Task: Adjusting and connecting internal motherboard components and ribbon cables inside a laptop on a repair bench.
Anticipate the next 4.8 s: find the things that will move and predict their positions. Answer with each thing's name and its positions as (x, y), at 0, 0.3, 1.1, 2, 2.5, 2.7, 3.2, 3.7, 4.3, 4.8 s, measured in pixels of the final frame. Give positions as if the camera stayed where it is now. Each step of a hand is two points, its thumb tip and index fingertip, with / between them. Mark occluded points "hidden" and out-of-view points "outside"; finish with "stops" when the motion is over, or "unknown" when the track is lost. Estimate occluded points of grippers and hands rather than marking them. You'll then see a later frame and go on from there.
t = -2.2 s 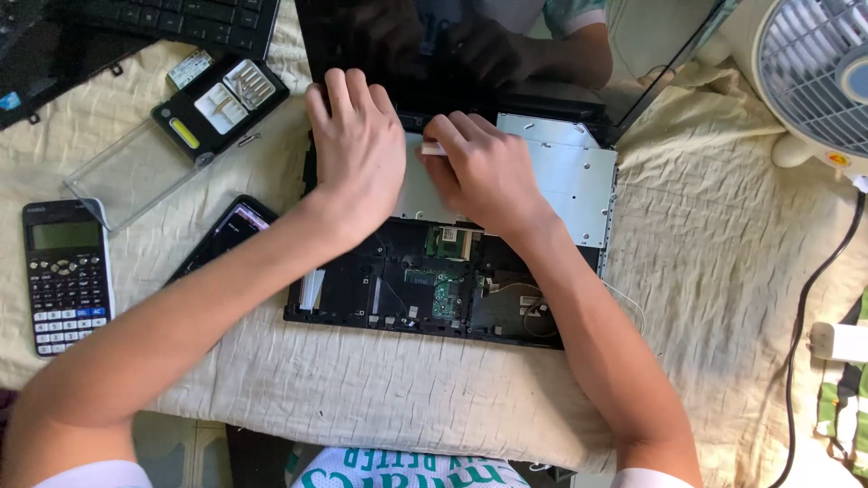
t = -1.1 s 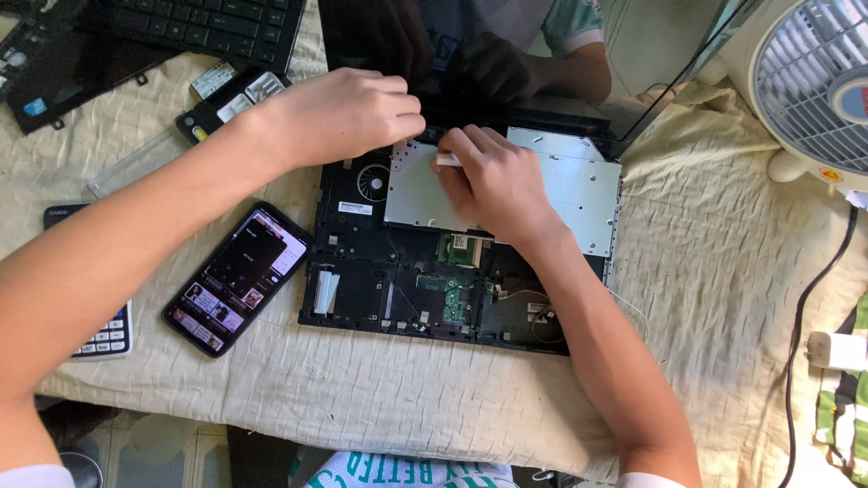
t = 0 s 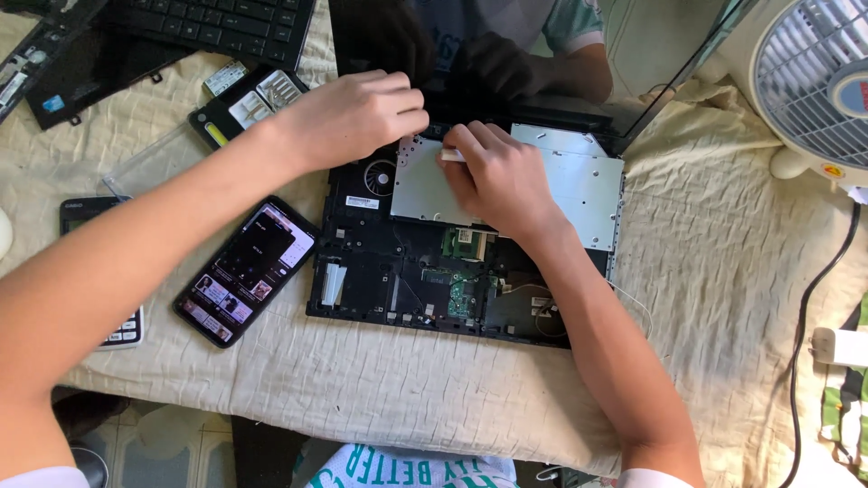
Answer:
left hand: (401, 115)/(410, 125) (404, 116)/(407, 130) (395, 146)/(397, 118) (394, 116)/(401, 129) (401, 110)/(399, 129) (398, 108)/(401, 129) (386, 112)/(411, 115) (400, 136)/(408, 119) (407, 148)/(400, 122) (392, 121)/(398, 126)

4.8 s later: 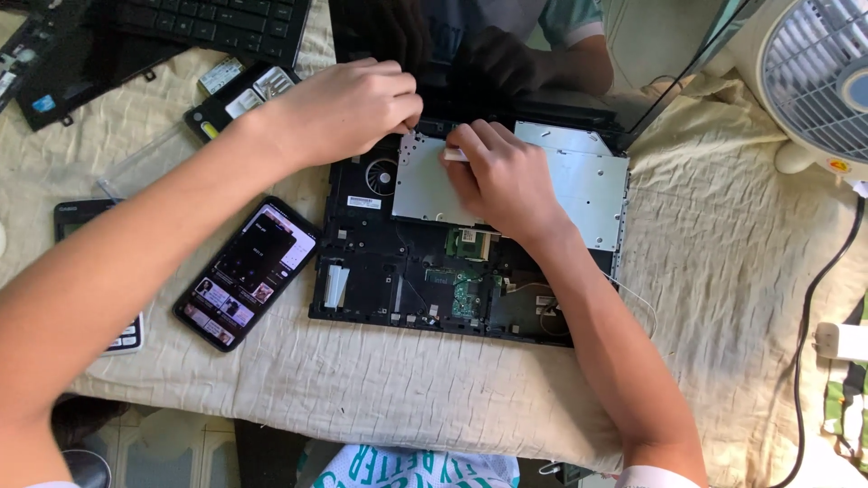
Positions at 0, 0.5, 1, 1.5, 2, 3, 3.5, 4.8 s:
white precision screwdriver: (457, 155) (457, 156) (456, 156) (456, 158) (458, 158) (455, 104) (422, 99) (416, 105)
left hand: (393, 118)/(400, 124) (396, 109)/(405, 124) (405, 108)/(418, 121) (395, 120)/(407, 114) (397, 124)/(404, 123) (429, 146)/(401, 126) (420, 146)/(402, 131) (412, 143)/(399, 128)
right hand: (452, 149)/(459, 152) (453, 148)/(460, 152) (452, 147)/(459, 154) (454, 150)/(461, 156) (454, 152)/(464, 155) (430, 107)/(464, 122) (401, 101)/(418, 104) (404, 105)/(402, 91)

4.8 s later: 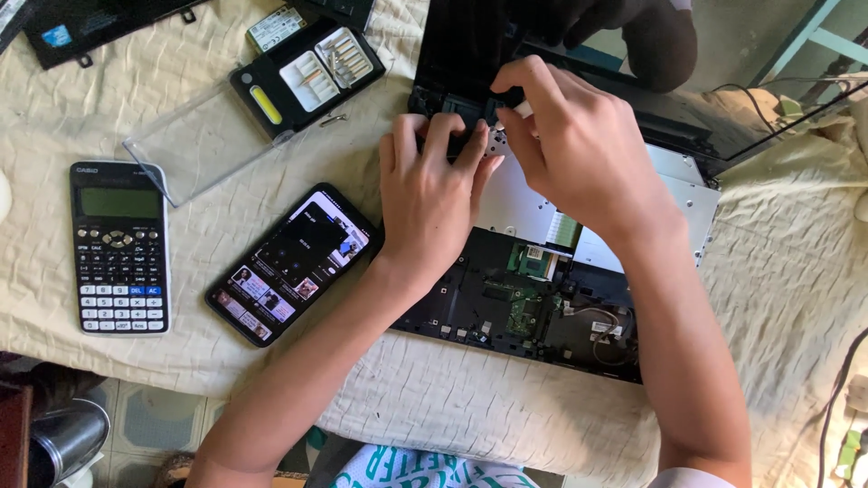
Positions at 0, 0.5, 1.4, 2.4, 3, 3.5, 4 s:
white precision screwdriver: (519, 113) (499, 123) (497, 122) (499, 122) (507, 118) (514, 116) (521, 106)
right hand: (504, 109)/(507, 93) (495, 113)/(487, 76) (490, 97)/(497, 88) (509, 116)/(486, 91) (494, 102)/(507, 91) (508, 120)/(501, 94) (488, 100)/(511, 88)

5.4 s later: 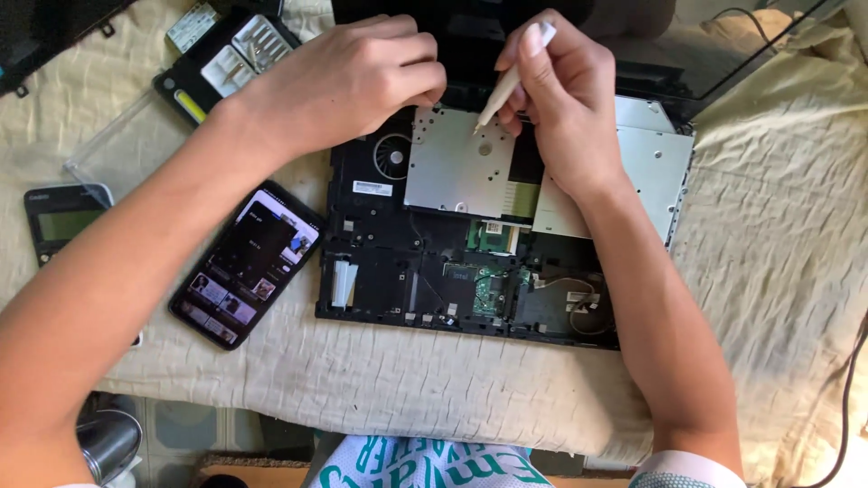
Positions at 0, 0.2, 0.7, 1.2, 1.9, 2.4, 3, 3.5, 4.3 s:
white precision screwdriver: (510, 79) (505, 87) (501, 98) (501, 97) (492, 103) (492, 105) (488, 106) (493, 107) (496, 105)
left hand: (422, 82)/(421, 93) (424, 77)/(417, 94) (398, 101)/(414, 65) (414, 97)/(411, 89) (409, 84)/(412, 97) (409, 82)/(417, 97) (410, 83)/(421, 96) (417, 82)/(425, 79) (418, 117)/(407, 82)
right hand: (525, 32)/(503, 71) (515, 42)/(497, 80) (503, 60)/(490, 88) (499, 65)/(488, 90) (483, 75)/(483, 96) (478, 81)/(490, 101) (474, 81)/(487, 104) (482, 82)/(496, 105) (485, 82)/(485, 98)

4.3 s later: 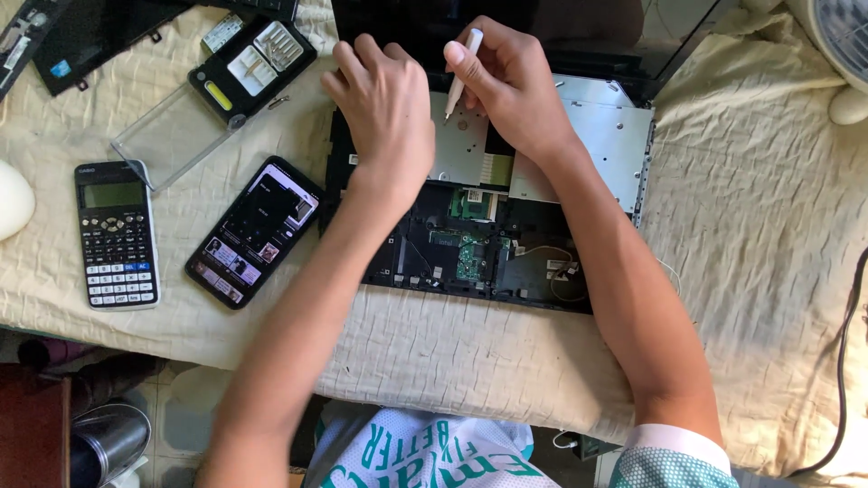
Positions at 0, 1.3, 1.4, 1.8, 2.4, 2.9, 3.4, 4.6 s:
left hand: (406, 106)/(394, 72) (408, 79)/(405, 83) (407, 76)/(401, 80) (402, 79)/(405, 83) (407, 76)/(402, 79) (407, 66)/(406, 72) (382, 75)/(398, 77) (409, 65)/(407, 65)

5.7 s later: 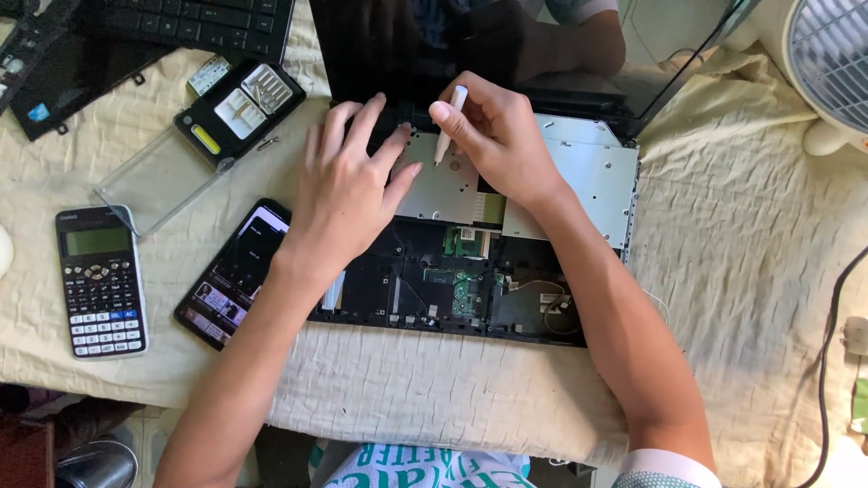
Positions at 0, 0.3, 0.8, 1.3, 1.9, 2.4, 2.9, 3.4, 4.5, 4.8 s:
white precision screwdriver: (449, 126) (437, 142) (455, 201) (447, 205) (444, 212) (460, 202) hidden hidden hidden hidden
left hand: (417, 163)/(403, 129) (408, 166)/(403, 125) (421, 181)/(410, 117) (422, 191)/(422, 144) (422, 194)/(426, 150) (420, 193)/(430, 153) (422, 195)/(430, 153) (415, 193)/(428, 152) stops
right hand: (432, 106)/(450, 126) (414, 138)/(432, 136) (427, 207)/(452, 208) (423, 211)/(444, 208) (429, 204)/(438, 214) (446, 192)/(455, 199) (443, 204)/(433, 188) (441, 212)/(432, 203) (437, 212)/(430, 209) (437, 214)/(430, 218)

